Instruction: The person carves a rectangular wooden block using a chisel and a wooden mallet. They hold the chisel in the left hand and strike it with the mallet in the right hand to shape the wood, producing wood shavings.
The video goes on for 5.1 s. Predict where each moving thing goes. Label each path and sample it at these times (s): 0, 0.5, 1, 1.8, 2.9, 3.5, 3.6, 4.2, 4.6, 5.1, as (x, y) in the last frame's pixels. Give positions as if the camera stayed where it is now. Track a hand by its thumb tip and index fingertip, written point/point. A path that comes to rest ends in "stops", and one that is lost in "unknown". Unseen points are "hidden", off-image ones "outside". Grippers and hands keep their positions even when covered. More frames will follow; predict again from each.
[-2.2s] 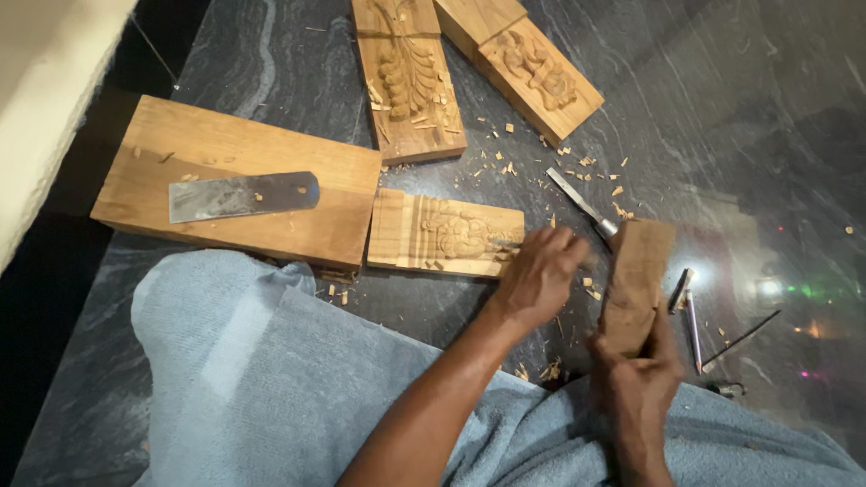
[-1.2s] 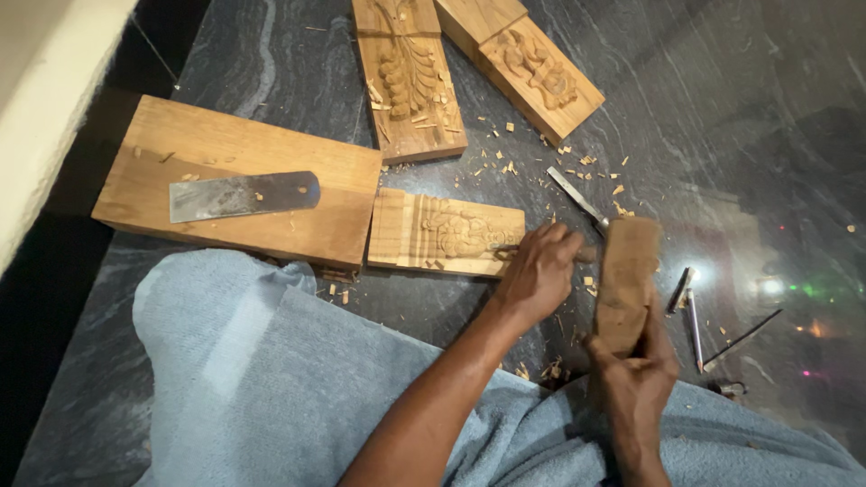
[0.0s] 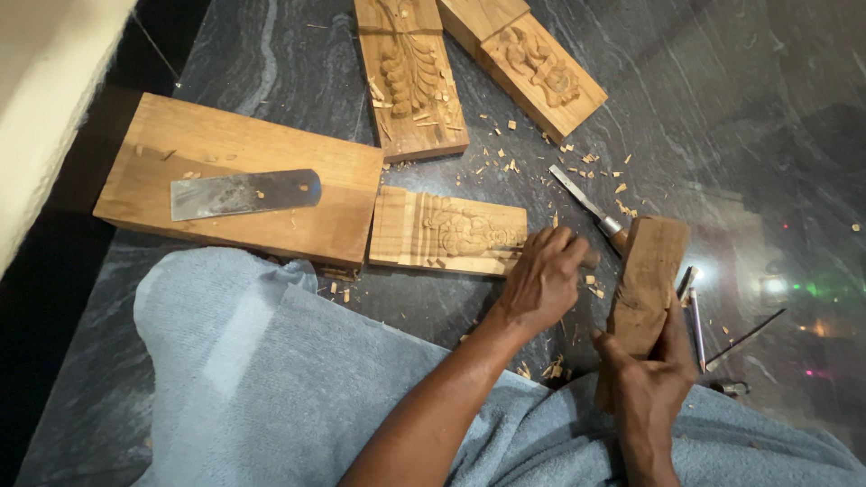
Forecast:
wooden block mallet: (644, 298) (639, 298) (630, 296) (638, 294) (633, 293) (623, 294) (623, 293) (551, 323) (564, 339) (586, 303)
small carving chisel with dull brown handle: (552, 252) (552, 251) (549, 249) (548, 249) (545, 248) (541, 248) (547, 257) (430, 187) (442, 200) (397, 212)
left hand: (568, 265)/(579, 258) (565, 258)/(576, 243) (563, 258)/(573, 240) (565, 256)/(577, 246) (560, 261)/(576, 257) (553, 258)/(565, 247) (568, 268)/(580, 268) (443, 197)/(445, 181) (461, 206)/(453, 194) (424, 213)/(425, 208)
right hand: (603, 332)/(662, 283) (598, 335)/(664, 285) (591, 336)/(666, 287) (598, 337)/(670, 286) (593, 331)/(672, 285) (587, 335)/(658, 279) (588, 339)/(650, 292) (527, 347)/(541, 321) (546, 371)/(569, 323) (515, 293)/(524, 245)

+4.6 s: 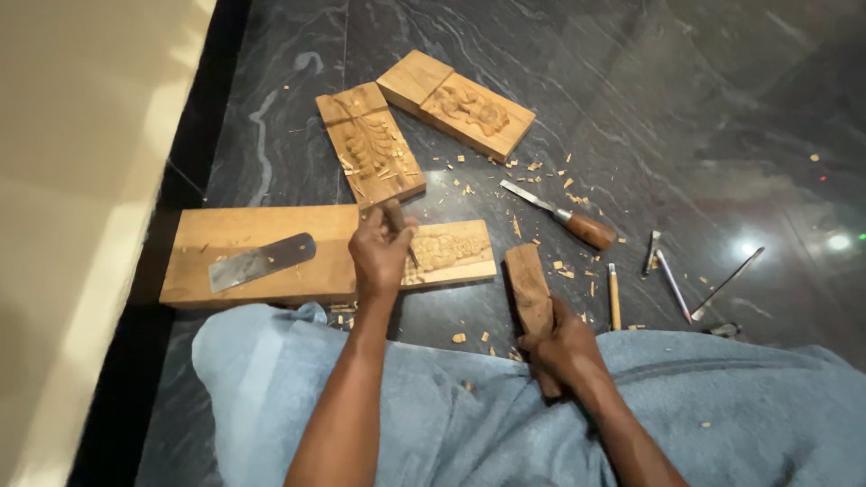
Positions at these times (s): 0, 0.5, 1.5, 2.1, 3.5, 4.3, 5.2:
wooden block mallet: (534, 308) (539, 272) (539, 302) (536, 299) (385, 208) (396, 183) (395, 203)
small carving chisel with dull brown handle: (398, 225) (364, 244) (411, 263) (412, 267) (410, 262) (414, 260) (415, 257)
pale partly carved wooden block: (433, 254) (427, 264) (421, 275) stops
left hand: (413, 225)/(405, 217) (385, 239)/(386, 235) (438, 265)/(436, 257) stops
right hand: (523, 339)/(537, 294) (478, 281)/(474, 240) (536, 313)/(561, 290) (519, 320)/(556, 291) (417, 198)/(377, 187) (443, 183)/(400, 156) (419, 190)/(384, 178)

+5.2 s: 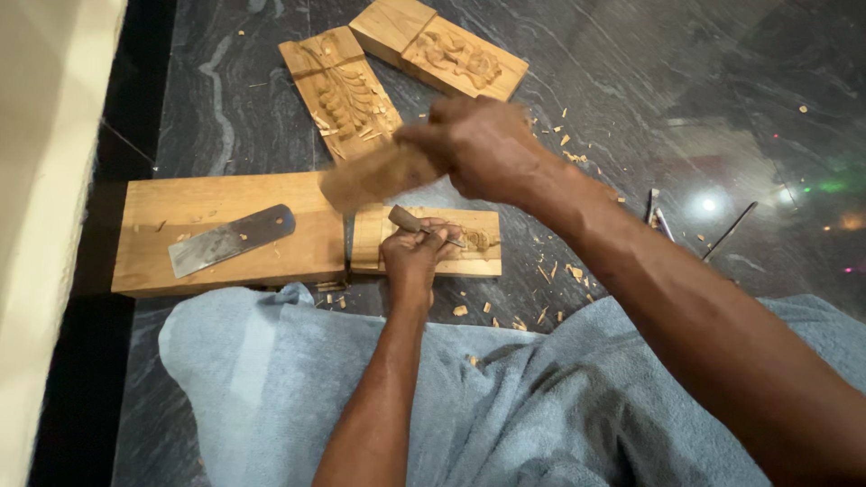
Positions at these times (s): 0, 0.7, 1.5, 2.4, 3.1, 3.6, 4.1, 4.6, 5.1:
wooden block mallet: (403, 164) (432, 106) (416, 129) (418, 175) (420, 176) (433, 163) (621, 248) (604, 241) (561, 195)
small carving chisel with dull brown handle: (417, 226) (416, 224) (423, 219) (430, 222) (434, 223) (434, 225) (426, 234) stops
right hand: (431, 149)/(393, 134) (489, 132)/(452, 71) (475, 139)/(430, 95) (461, 157)/(417, 134) (460, 155)/(416, 137) (482, 165)/(448, 126) (600, 280)/(607, 250) (586, 281)/(594, 249) (565, 253)/(587, 190)

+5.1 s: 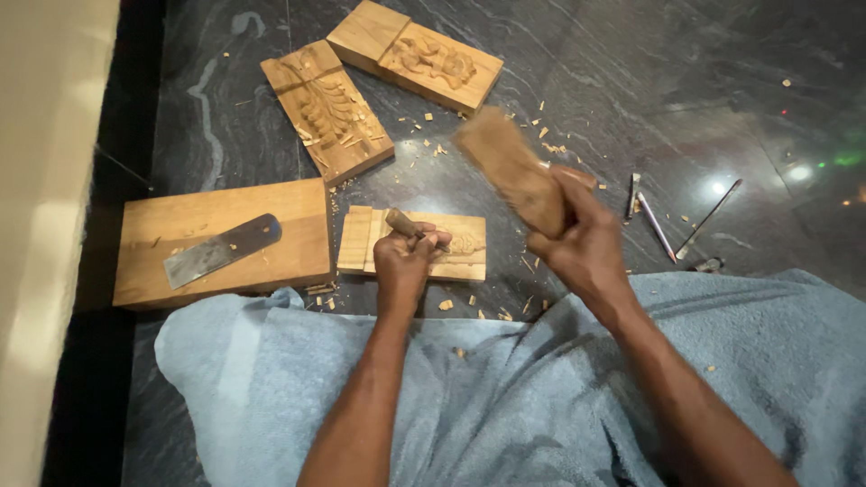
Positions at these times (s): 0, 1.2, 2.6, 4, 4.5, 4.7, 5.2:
wooden block mallet: (521, 179) (381, 185) (495, 155) (422, 173) (432, 165) (446, 169) (547, 235)
small carving chisel with dull brown handle: (407, 227) (409, 233) (409, 229) (417, 223) (426, 218) (434, 221) (396, 225)
right hand: (530, 235)/(546, 172) (426, 176)/(387, 154) (531, 210)/(521, 133) (466, 166)/(431, 138) (486, 176)/(451, 135) (506, 180)/(470, 137) (537, 273)/(541, 247)

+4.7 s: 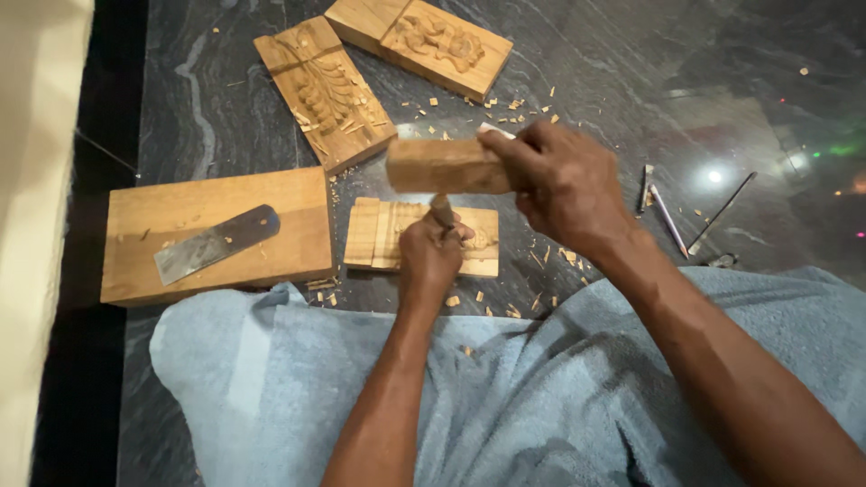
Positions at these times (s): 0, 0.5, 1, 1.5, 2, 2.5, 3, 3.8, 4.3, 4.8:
wooden block mallet: (463, 165) (563, 235) (493, 209) (544, 245) (536, 245) (535, 247) (533, 246) (543, 144) (598, 186) (609, 180)
small carving chisel with dull brown handle: (444, 216) (405, 221) (388, 219) (401, 199) (414, 199) (424, 198) (426, 196) (462, 193) (398, 191) (420, 192)
left hand: (457, 225)/(462, 227) (429, 228)/(431, 218) (412, 220)/(410, 209) (427, 203)/(425, 195) (438, 210)/(442, 206) (445, 210)/(451, 204) (447, 209)/(452, 204) (460, 206)/(459, 203) (427, 200)/(430, 196) (441, 210)/(445, 204)
right hand: (526, 178)/(491, 132) (552, 274)/(555, 246) (483, 243)/(491, 215) (540, 271)/(530, 262) (530, 272)/(530, 257) (528, 274)/(530, 251) (529, 275)/(533, 248) (571, 198)/(563, 123) (585, 242)/(616, 184) (591, 238)/(615, 184)

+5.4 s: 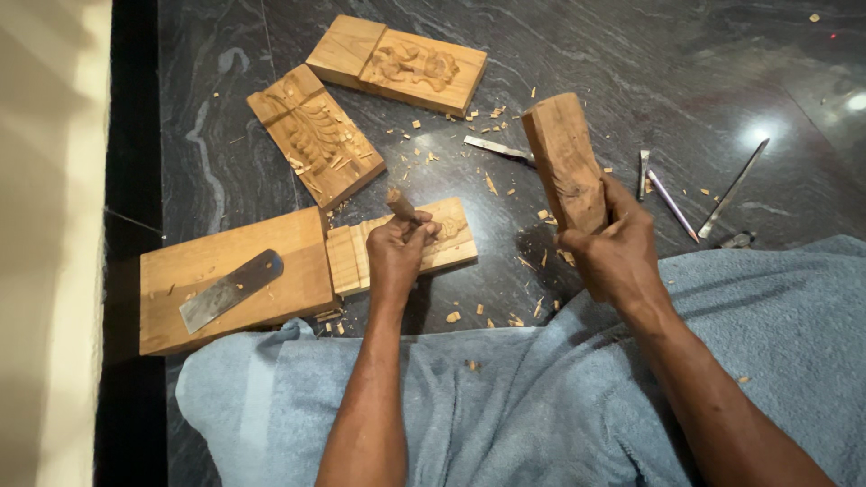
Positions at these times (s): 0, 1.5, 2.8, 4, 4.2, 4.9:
wooden block mallet: (570, 173) (560, 157) (471, 191) (507, 249) stops
small carving chisel with dull brown handle: (406, 211) (394, 215) (439, 223) (359, 213) (359, 213) (398, 220)
left hand: (429, 225)/(431, 218) (420, 225)/(421, 216) (445, 231)/(442, 220) (389, 218)/(388, 212) (389, 221)/(386, 210) (422, 229)/(422, 223)
right hand: (561, 236)/(580, 175) (569, 217)/(592, 133) (527, 226)/(494, 172) (500, 280)/(516, 238) stops

